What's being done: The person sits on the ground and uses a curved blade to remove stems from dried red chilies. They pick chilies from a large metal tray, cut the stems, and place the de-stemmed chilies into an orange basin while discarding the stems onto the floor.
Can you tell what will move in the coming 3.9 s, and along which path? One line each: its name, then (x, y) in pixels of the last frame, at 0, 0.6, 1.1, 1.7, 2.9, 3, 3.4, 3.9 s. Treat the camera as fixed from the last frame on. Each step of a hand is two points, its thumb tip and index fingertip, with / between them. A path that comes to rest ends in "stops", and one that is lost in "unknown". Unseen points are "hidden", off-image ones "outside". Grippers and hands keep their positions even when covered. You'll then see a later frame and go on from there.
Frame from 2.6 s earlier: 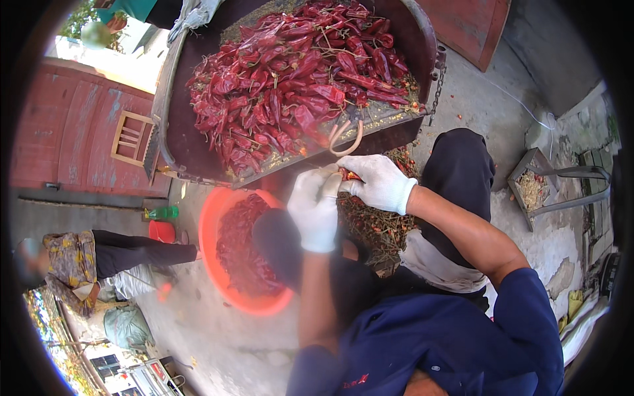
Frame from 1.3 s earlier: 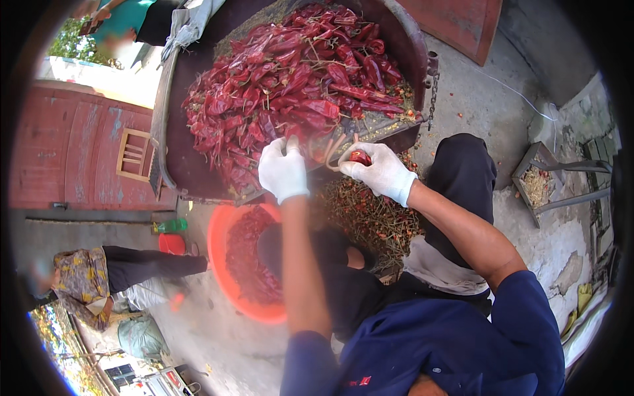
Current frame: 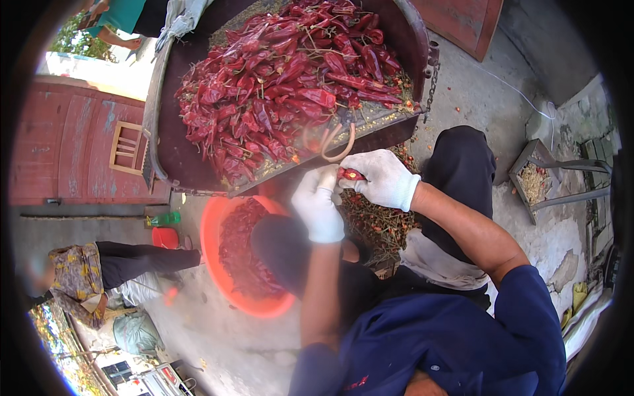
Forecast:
bunch of dried red chilies: (350, 175) (352, 168) (353, 146) (355, 159) (377, 156) (371, 159) (357, 167) (347, 174)
broad dried red chili: (317, 97) (316, 99) (310, 110) (338, 159) hidden hidden hidden hidden
dried red chili: hidden hidden hidden hidden hidden hidden (272, 147) (311, 160)
left hand: (327, 169)/(333, 170) (305, 126)/(306, 107) (290, 118)/(286, 116) (330, 173)/(323, 161) (264, 159)/(260, 160) (273, 158)/(267, 156) (280, 158)/(277, 149) (309, 183)/(305, 177)
right hand: (345, 182)/(346, 176) (340, 180)/(344, 172) (335, 158)/(341, 153) (340, 171)/(340, 158) (360, 165)/(363, 166) (355, 169)/(358, 169) (344, 179)/(345, 176) (329, 165)/(327, 173)

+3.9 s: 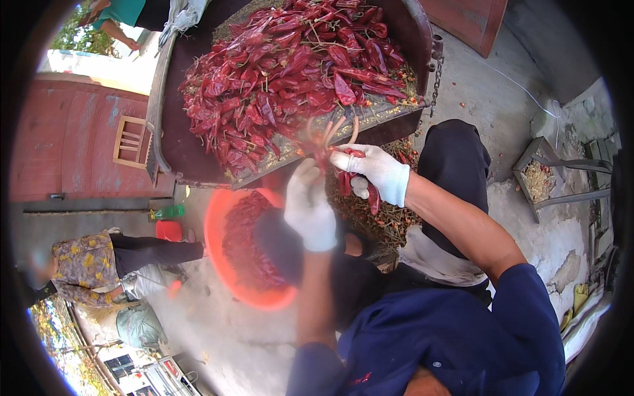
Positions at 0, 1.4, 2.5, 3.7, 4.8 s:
bunch of dried red chilies: (352, 166) (366, 158) (346, 152) (361, 158) (373, 186)
dried red chili: hidden (287, 131) (298, 139) hidden hidden
dried red chili: hidden hidden hidden (277, 145) (352, 183)
left hand: (313, 175)/(309, 169) (289, 151)/(287, 150) (300, 151)/(292, 152) (281, 153)/(277, 155) (331, 205)/(330, 196)
right hand: (334, 157)/(332, 166) (352, 174)/(350, 162) (333, 169)/(327, 147) (351, 171)/(343, 151) (361, 199)/(355, 173)

